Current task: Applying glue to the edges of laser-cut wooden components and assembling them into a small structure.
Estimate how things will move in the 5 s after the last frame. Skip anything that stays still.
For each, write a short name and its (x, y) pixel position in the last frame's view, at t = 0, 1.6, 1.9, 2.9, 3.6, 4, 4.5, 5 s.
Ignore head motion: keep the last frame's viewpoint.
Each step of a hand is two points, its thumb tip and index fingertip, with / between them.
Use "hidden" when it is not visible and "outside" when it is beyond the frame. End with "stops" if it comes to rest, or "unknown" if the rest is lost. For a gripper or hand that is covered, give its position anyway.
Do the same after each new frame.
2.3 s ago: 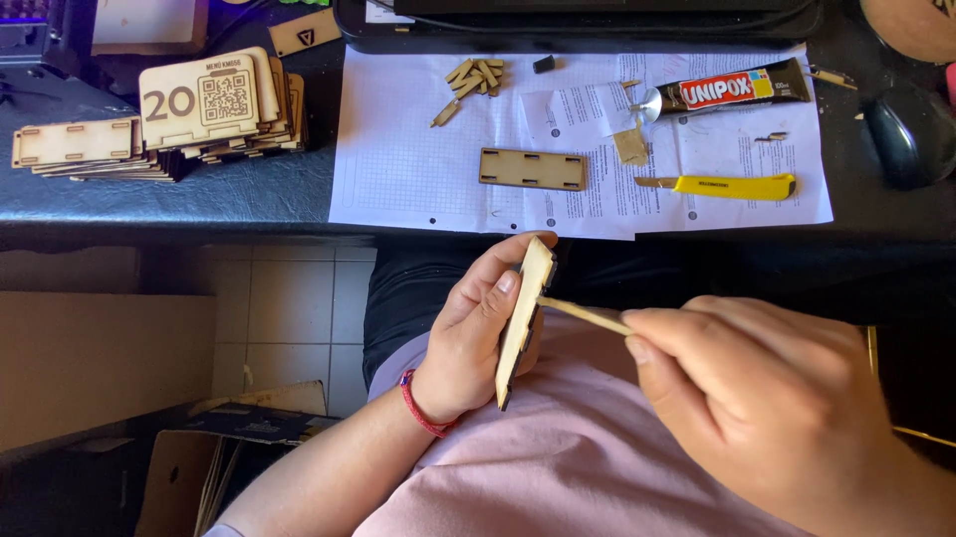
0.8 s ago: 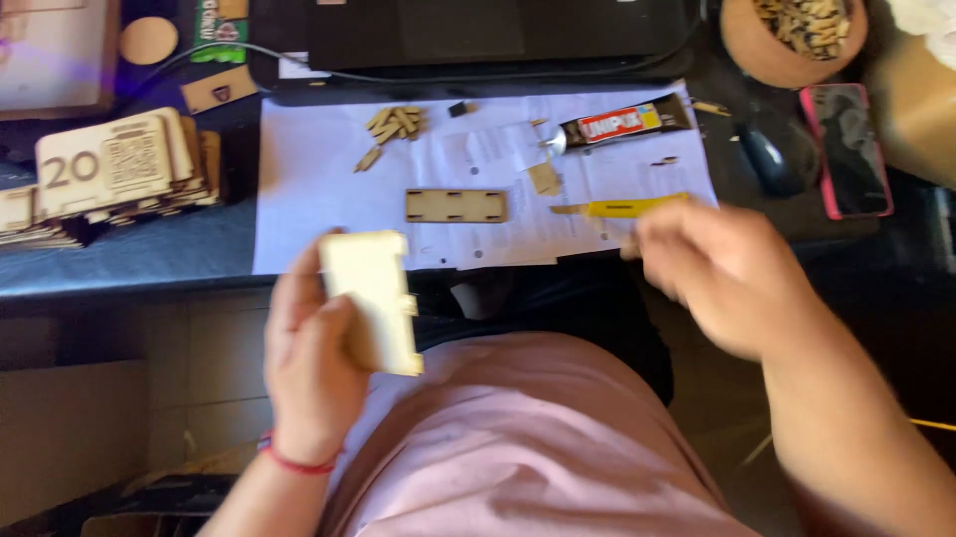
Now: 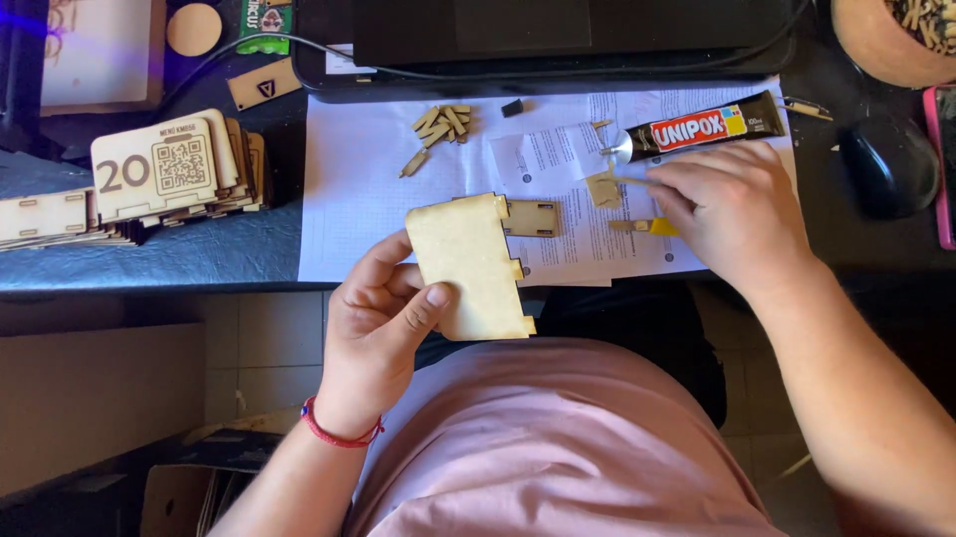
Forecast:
wooden panel engraved KM 656: (468, 268) (607, 279) (603, 291) (496, 217) (497, 215) (499, 215) (498, 215) (499, 226)
slotted wooden base plate: (526, 218) (526, 218) (526, 218) (526, 218) (526, 218) (526, 218) (526, 218) (495, 213)
long thin wooden glue stick: (645, 182) (687, 192) stops
left hand: (439, 293)/(429, 228) (106, 271)/(155, 294) (219, 317)/(201, 314) (455, 214)/(462, 203) (460, 212)/(464, 202) (462, 212)/(465, 203) (462, 219)/(464, 210) (460, 219)/(443, 228)
right hand: (647, 184)/(643, 179) (665, 307)/(644, 322) (647, 282)/(677, 320) (530, 225)/(569, 221) (531, 222)/(569, 220) (532, 223)/(566, 219) (535, 229)/(567, 223) (558, 228)/(577, 245)

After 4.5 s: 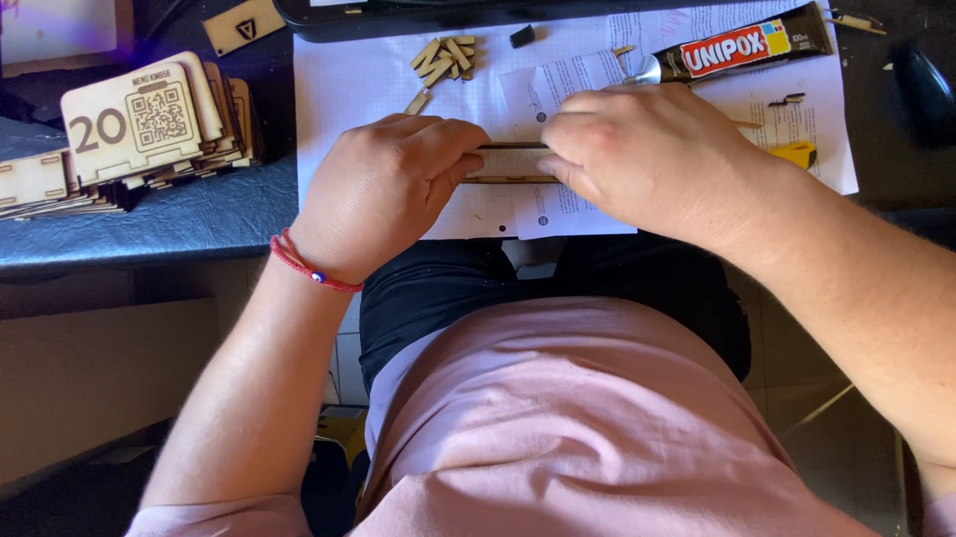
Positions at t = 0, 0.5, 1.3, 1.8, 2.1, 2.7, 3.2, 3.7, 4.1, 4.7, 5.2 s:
wooden panel engraved KM 656: (512, 154) (513, 167) (511, 168) (517, 170) (511, 172) (520, 171) (441, 118) (572, 173) (588, 249) (588, 276) (604, 267)
slotted wooden base plate: (511, 178) (511, 145) (516, 144) (522, 139) (520, 142) (543, 147) (496, 108) (641, 90) (602, 156) (585, 210) (617, 194)
left hand: (473, 158)/(474, 148) (470, 161)/(452, 171) (453, 168)/(453, 177) (451, 171)/(463, 178) (436, 174)/(458, 182) (437, 168)/(449, 186) (416, 139)/(385, 160) (540, 216)/(534, 201) (587, 393)/(490, 86) (653, 368)/(572, 185) (614, 358)/(568, 168)
right hand: (553, 168)/(589, 160) (579, 165)/(600, 183) (582, 162)/(580, 170) (590, 166)/(578, 174) (588, 169)/(578, 175) (588, 216)/(584, 213) (590, 222)/(586, 223) (539, 232)/(567, 128) (584, 343)/(576, 156) (592, 372)/(554, 215) (619, 370)/(589, 216)

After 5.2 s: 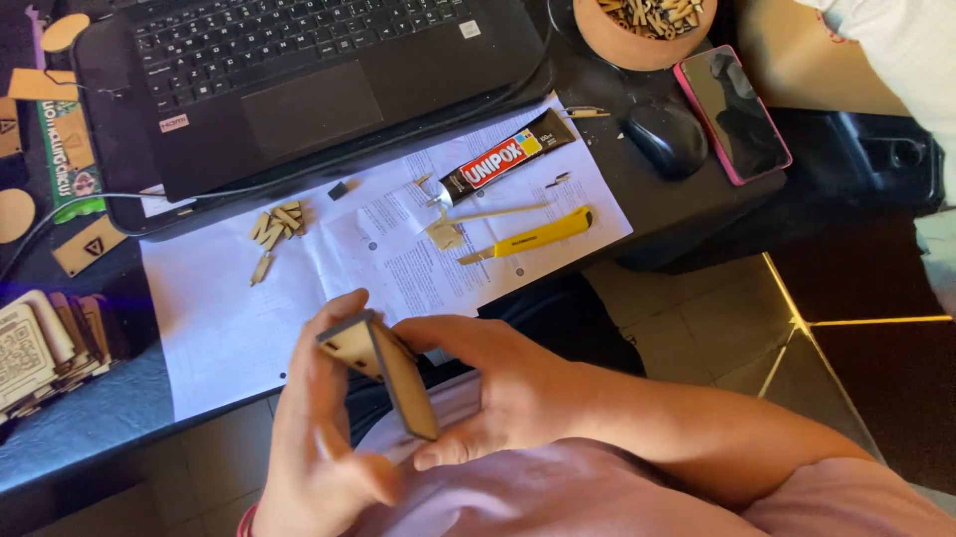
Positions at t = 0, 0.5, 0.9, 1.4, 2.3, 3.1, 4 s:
wooden panel engraved KM 656: (403, 380) (343, 392) (369, 396) (381, 388) (386, 434) (386, 424) (350, 419)
slotted wooden base plate: (353, 345) (388, 349) (409, 357) (405, 367) (350, 355) (346, 350) (301, 350)
small wooden sliver: hidden hidden (581, 174) (527, 217) (361, 347) (375, 379) (450, 426)
left hand: (417, 459)/(361, 308) (368, 373)/(381, 344) (364, 358)/(407, 342) (382, 371)/(390, 369) (384, 394)/(370, 405) (372, 388)/(371, 390) (359, 389)/(343, 389)
right hand: (428, 466)/(391, 338) (573, 170)/(558, 170) (573, 176)/(561, 176) (532, 188)/(527, 192) (367, 330)/(365, 334) (389, 362)/(381, 375) (453, 426)/(461, 423)

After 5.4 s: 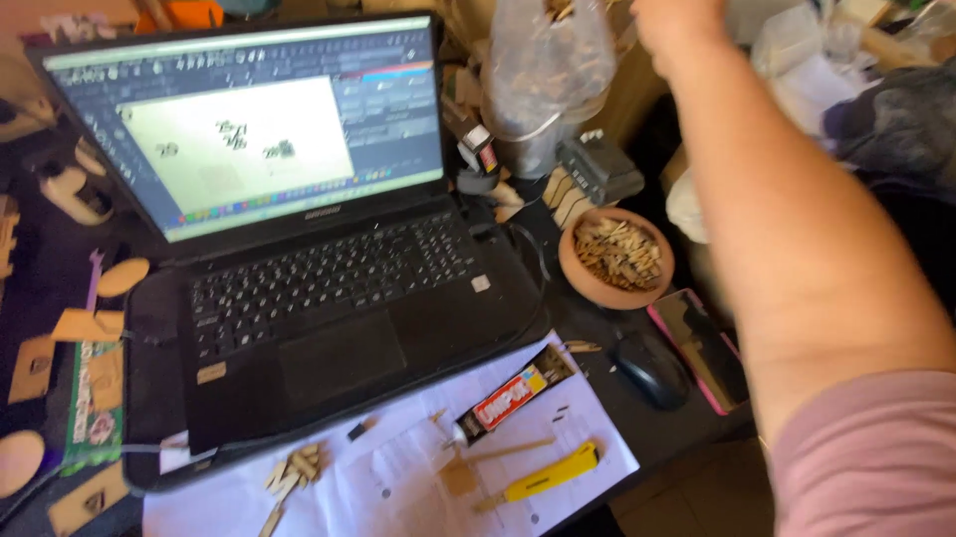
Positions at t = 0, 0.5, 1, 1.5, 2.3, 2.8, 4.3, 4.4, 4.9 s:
right hand: (660, 13)/outside outside/(385, 523) outside outside outside outside outside outside outside

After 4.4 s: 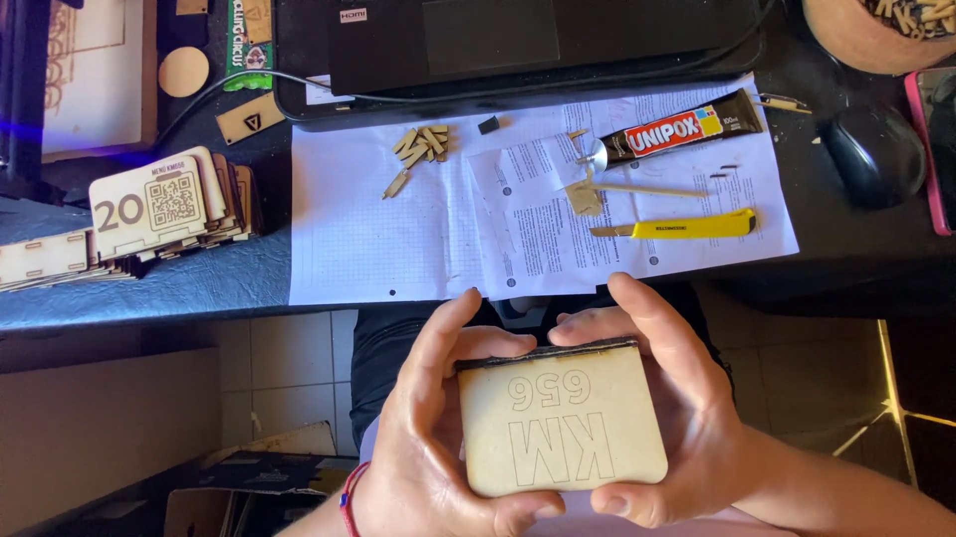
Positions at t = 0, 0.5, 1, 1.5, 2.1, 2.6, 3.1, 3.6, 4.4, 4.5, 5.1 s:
wooden panel engraved KM 656: (560, 421) (562, 419) (564, 425) (555, 382) (507, 234) (482, 200) (493, 198) stops
slotted wooden base plate: (545, 352) (548, 350) (548, 356) (549, 320) (487, 202) (483, 212) (479, 225) stops
wooden panel with 20 and QR code: (146, 206) (146, 206) (146, 206) (146, 206) (146, 206) (146, 206) (146, 206) (146, 206) (71, 185) (107, 243) (385, 287)
left hand: (543, 513)/(466, 298) (546, 507)/(490, 314) (542, 514)/(481, 327) (530, 473)/(449, 278) (467, 295)/(427, 225) (438, 203)/(443, 194) (414, 221)/(417, 191) (167, 287)/(188, 284) (121, 270)/(60, 169) (106, 315)/(111, 244) (318, 266)/(348, 298)
right hand: (609, 503)/(623, 284) (606, 497)/(627, 290) (604, 506)/(644, 337) (596, 449)/(645, 272) (534, 248)/(548, 143) (593, 243)/(592, 172) (606, 303)/(608, 290) (578, 359)/(557, 347) (615, 419)/(578, 377) (587, 399)/(553, 347) (390, 288)/(398, 304)

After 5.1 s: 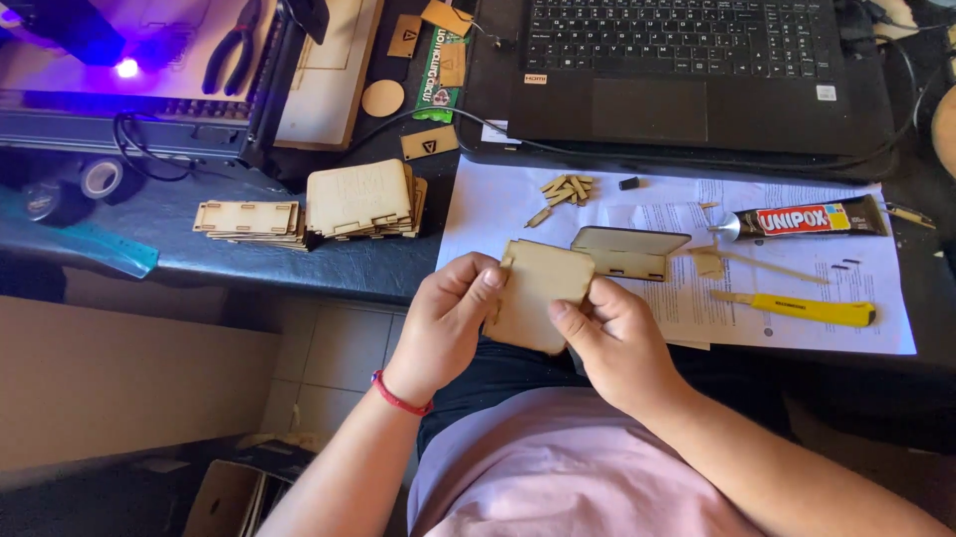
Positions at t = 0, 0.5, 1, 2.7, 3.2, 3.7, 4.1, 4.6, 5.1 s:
wooden panel with 20 and QR code: (539, 295) (566, 281) (575, 286) hidden hidden (627, 232) (636, 256) (689, 353) (716, 461)
short wooden offcut strip: (505, 267) (527, 262) (526, 254) hidden outside hidden hidden hidden hidden
left hand: (491, 266)/(505, 298) (515, 294)/(519, 305) (516, 290)/(523, 302) unknown
right hand: (545, 297)/(544, 313) (570, 285)/(567, 295) (584, 293)/(583, 300) unknown

